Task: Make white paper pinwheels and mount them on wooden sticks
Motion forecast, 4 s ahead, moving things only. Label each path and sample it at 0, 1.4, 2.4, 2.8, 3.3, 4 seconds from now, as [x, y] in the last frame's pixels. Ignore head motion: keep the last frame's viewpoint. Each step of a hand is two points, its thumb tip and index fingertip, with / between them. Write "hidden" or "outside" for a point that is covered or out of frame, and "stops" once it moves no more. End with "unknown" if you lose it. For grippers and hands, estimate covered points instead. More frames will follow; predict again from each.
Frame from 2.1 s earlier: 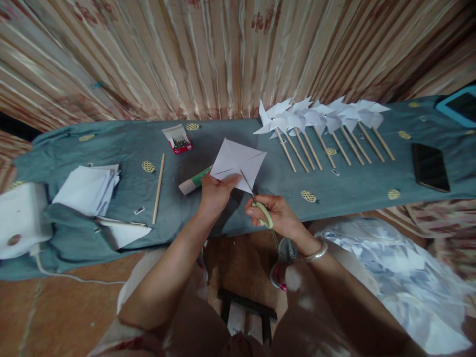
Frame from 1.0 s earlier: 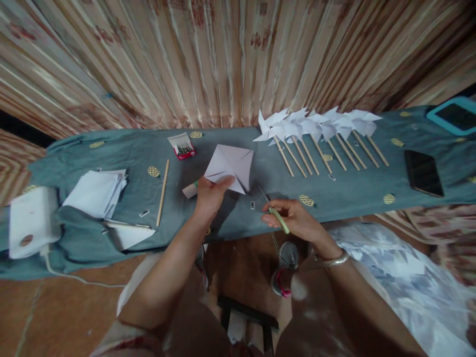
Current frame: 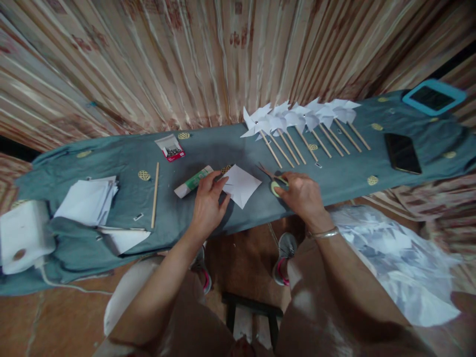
green-handled scissors: [274, 180] [283, 182] stops
glue bottle with green label: [194, 180] [200, 179] [259, 170] [251, 180] [263, 175] [259, 175]
white glue cap: [179, 191] [182, 195] [192, 189] stops
left hand: [227, 194]/[228, 178] [196, 191]/[196, 187] [195, 192]/[196, 183] [194, 186]/[188, 172] [239, 206]/[239, 188] [246, 210]/[245, 191]
right hand: [277, 186]/[282, 179] [235, 193]/[234, 186] [250, 165]/[251, 175] [252, 172]/[252, 181] [258, 179]/[260, 176] [265, 167]/[260, 175]

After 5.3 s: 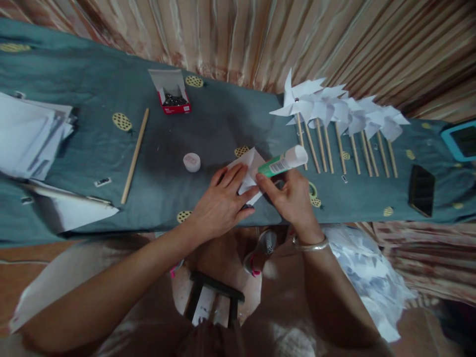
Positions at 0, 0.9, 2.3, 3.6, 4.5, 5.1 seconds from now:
glue bottle with green label: [282, 163] [273, 161] [267, 163] stops
left hand: [252, 210]/[260, 187] [252, 211]/[259, 189] [253, 212]/[253, 193] stops
right hand: [258, 176]/[268, 179] [252, 176]/[263, 177] [248, 179]/[257, 178] [250, 179]/[259, 177] [251, 182]/[259, 180] [250, 179]/[257, 176]

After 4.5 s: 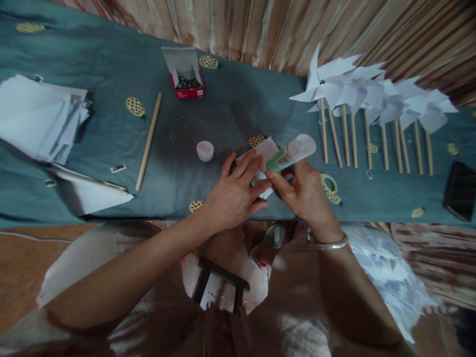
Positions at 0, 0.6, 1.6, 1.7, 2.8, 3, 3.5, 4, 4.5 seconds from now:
white paper square with diagonal cuts: [262, 162] [261, 162] [265, 164] [269, 166] [270, 174] stops
glue bottle with green label: [289, 155] [288, 152] [304, 150] [336, 141] [306, 154] [301, 157] [293, 159] [279, 163] [222, 146]
white glue cap: [205, 151] [205, 151] [205, 151] [205, 151] [248, 158] [251, 161] [250, 161] [245, 166] [194, 155]
left hand: [264, 204]/[269, 182] [264, 204]/[268, 184] [264, 203]/[272, 181] [264, 204]/[271, 182] [257, 170]/[249, 152] [260, 171]/[252, 153] [260, 173]/[252, 155] [256, 178]/[248, 159] [217, 158]/[211, 146]
right hand: [266, 173]/[275, 171] [266, 170]/[273, 167] [276, 165]/[284, 166] [302, 150]/[303, 155] [306, 156]/[294, 157] [303, 159]/[292, 159] [295, 162]/[285, 165] [278, 160]/[265, 165] [279, 172]/[274, 167]

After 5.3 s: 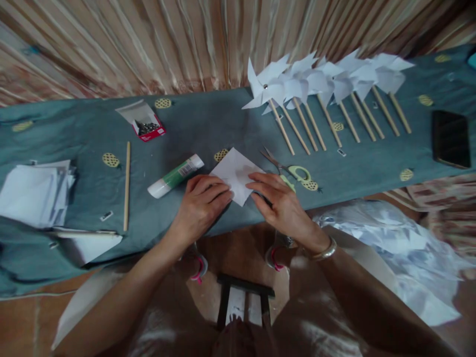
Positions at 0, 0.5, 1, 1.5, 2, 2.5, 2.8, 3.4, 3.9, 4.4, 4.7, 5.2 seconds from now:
white paper square with diagonal cuts: [237, 176] [237, 183] [235, 182] [232, 181] [232, 181] [231, 181] [232, 181] [231, 181] [231, 182] stops
left hand: [232, 199]/[235, 194] [236, 210]/[239, 206] [234, 210]/[239, 200] [233, 210]/[240, 203] [235, 209]/[241, 203] [235, 207]/[241, 203] [236, 206]/[241, 203] [235, 206]/[241, 203] [234, 207]/[240, 204] [234, 207]/[239, 203] [221, 198]/[227, 195] [239, 211]/[239, 203]
right hand: [255, 195]/[245, 189] [250, 208]/[246, 204] [245, 200]/[243, 203] [243, 198]/[242, 200] [244, 197]/[240, 199] [243, 197]/[242, 200] [243, 197]/[241, 200] [244, 198]/[236, 194] [244, 199]/[232, 196] [257, 186]/[247, 169] [257, 186]/[248, 171] [256, 194]/[247, 187]

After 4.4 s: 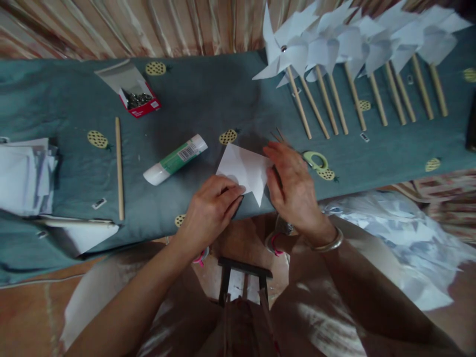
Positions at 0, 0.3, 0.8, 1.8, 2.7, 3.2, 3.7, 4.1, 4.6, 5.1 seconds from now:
white paper square with diagonal cuts: [244, 174] [240, 170] [240, 171] [255, 185] [254, 181] [253, 180] [253, 181] [253, 181] stops
left hand: [241, 197]/[246, 192] [226, 186]/[233, 184] [246, 201]/[247, 192] [250, 211]/[252, 210] [254, 214]/[262, 204] [253, 212]/[259, 207] stops
right hand: [268, 174]/[257, 154] [268, 173]/[258, 156] [267, 184]/[255, 175] [281, 209]/[268, 204] [266, 197]/[262, 201] [264, 194]/[260, 198] [264, 195]/[261, 198] [263, 196]/[257, 193] [263, 199]/[250, 194] [263, 199]/[249, 197]

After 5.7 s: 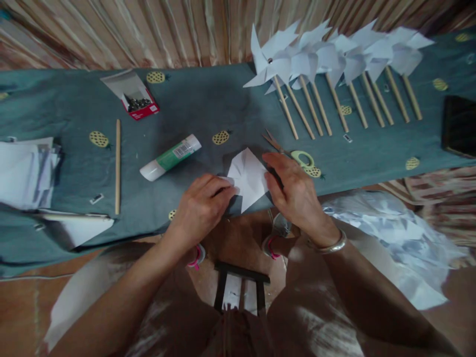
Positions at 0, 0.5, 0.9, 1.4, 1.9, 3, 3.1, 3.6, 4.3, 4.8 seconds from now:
left hand: [233, 196]/[238, 192] [237, 196]/[240, 192] [243, 202]/[244, 200] [243, 207]/[242, 207] [243, 209]/[245, 206] [244, 211]/[249, 206] [244, 211]/[248, 206] [244, 212]/[249, 208] [244, 211]/[248, 206] [245, 209]/[248, 201]
right hand: [268, 175]/[258, 157] [270, 182]/[256, 174] [272, 189]/[256, 186] [263, 202]/[256, 200] [258, 194]/[255, 196] [253, 189]/[248, 192] [253, 189]/[248, 192] [250, 190]/[247, 190] [252, 198]/[239, 194] [253, 195]/[241, 191]

